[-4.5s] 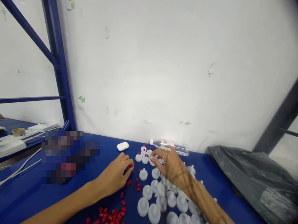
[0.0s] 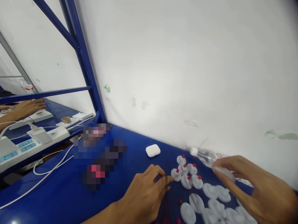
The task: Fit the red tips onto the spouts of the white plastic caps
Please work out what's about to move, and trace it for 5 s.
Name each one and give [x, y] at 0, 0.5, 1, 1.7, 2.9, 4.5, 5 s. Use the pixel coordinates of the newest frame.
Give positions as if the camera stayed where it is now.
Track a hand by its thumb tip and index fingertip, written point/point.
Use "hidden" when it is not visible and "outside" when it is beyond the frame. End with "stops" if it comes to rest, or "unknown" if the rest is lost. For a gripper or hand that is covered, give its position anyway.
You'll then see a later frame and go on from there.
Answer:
white plastic spout cap: [224, 174] hidden hidden [214, 181] hidden hidden hidden
white plastic spout cap: [197, 182] [197, 182] [197, 182] [197, 182] [190, 204] [200, 185] hidden
white plastic spout cap: [187, 182] [187, 182] [187, 182] [187, 182] [187, 182] [187, 182] [195, 190]
small red tip: [200, 177] [200, 177] [200, 177] [200, 177] [178, 203] hidden hidden
left hand: [166, 186]/[175, 181] [169, 183]/[171, 183] [164, 185]/[172, 183] [167, 187]/[180, 187] [174, 202]/[181, 199] [173, 194]/[172, 189] [177, 200]/[173, 197]

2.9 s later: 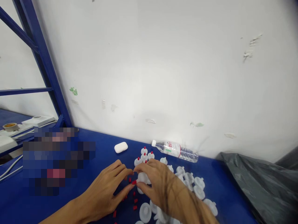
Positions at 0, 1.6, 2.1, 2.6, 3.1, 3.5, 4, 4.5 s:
white plastic spout cap: [143, 180] [154, 167] hidden hidden hidden hidden hidden hidden
white plastic spout cap: [145, 167] [145, 167] [147, 169] [138, 183] [145, 173] [150, 166] [145, 173] [145, 173]
left hand: [129, 180]/[134, 176] [131, 177]/[132, 174] [133, 180]/[131, 179] [132, 181]/[131, 179] [122, 169]/[115, 184] [130, 173]/[129, 173] [130, 177]/[130, 176] [129, 171]/[131, 168]
right hand: [137, 184]/[134, 174] [152, 167]/[154, 167] [148, 170]/[146, 173] [141, 191]/[134, 184] [150, 171]/[138, 174] [144, 164]/[145, 164] [151, 159]/[150, 161] [151, 160]/[148, 161]

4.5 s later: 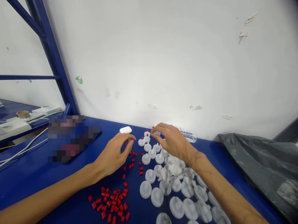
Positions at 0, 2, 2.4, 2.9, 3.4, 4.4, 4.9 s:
white plastic spout cap: hidden [162, 125] [160, 136] [153, 138] stops
white plastic spout cap: [142, 142] [142, 142] [142, 142] [142, 142] [141, 143] [157, 131] [162, 137]
right hand: [153, 135]/[151, 136] [160, 130]/[156, 125] [156, 134]/[155, 135] [152, 137]/[150, 135] [139, 149]/[137, 143] [157, 135]/[152, 129] [160, 136]/[160, 136]

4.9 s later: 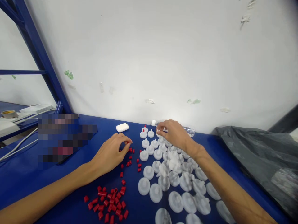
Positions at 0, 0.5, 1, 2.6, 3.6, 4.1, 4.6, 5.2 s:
white plastic spout cap: [143, 135] [143, 135] hidden [157, 127] hidden hidden hidden hidden
white plastic spout cap: [145, 130] [145, 130] [145, 130] [145, 130] [141, 131] [137, 135] [134, 128] [141, 132]
small red tip: [145, 126] [145, 126] [145, 126] [145, 126] [137, 130] [132, 132] hidden hidden
left hand: [132, 144]/[130, 143] [133, 147]/[132, 147] [131, 141]/[131, 143] [126, 131]/[122, 138] [130, 146]/[128, 146] [130, 136]/[128, 133] unknown

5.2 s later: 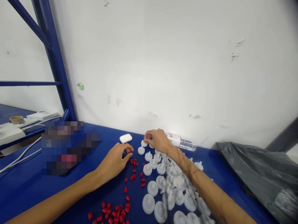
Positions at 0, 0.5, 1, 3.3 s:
white plastic spout cap: [144, 143] [153, 145] stops
left hand: [133, 153]/[132, 151] [137, 155]/[135, 156] [131, 149]/[130, 144] [127, 149]/[123, 148]
right hand: [142, 141]/[145, 139] [191, 135]/[187, 145] [198, 150]/[199, 153] unknown

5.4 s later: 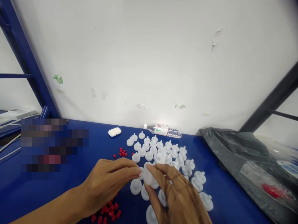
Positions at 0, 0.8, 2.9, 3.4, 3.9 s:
white plastic spout cap: [150, 177] [145, 175] [119, 144] stops
small red tip: hidden [138, 176] [119, 140] stops
small red tip: hidden hidden hidden [134, 170] [140, 183]
left hand: [131, 175]/[143, 173] [139, 180]/[142, 155] [120, 157]/[115, 157] [136, 167]/[136, 169] [140, 186]/[143, 185]
right hand: [151, 186]/[145, 161] [152, 180]/[145, 167] unknown

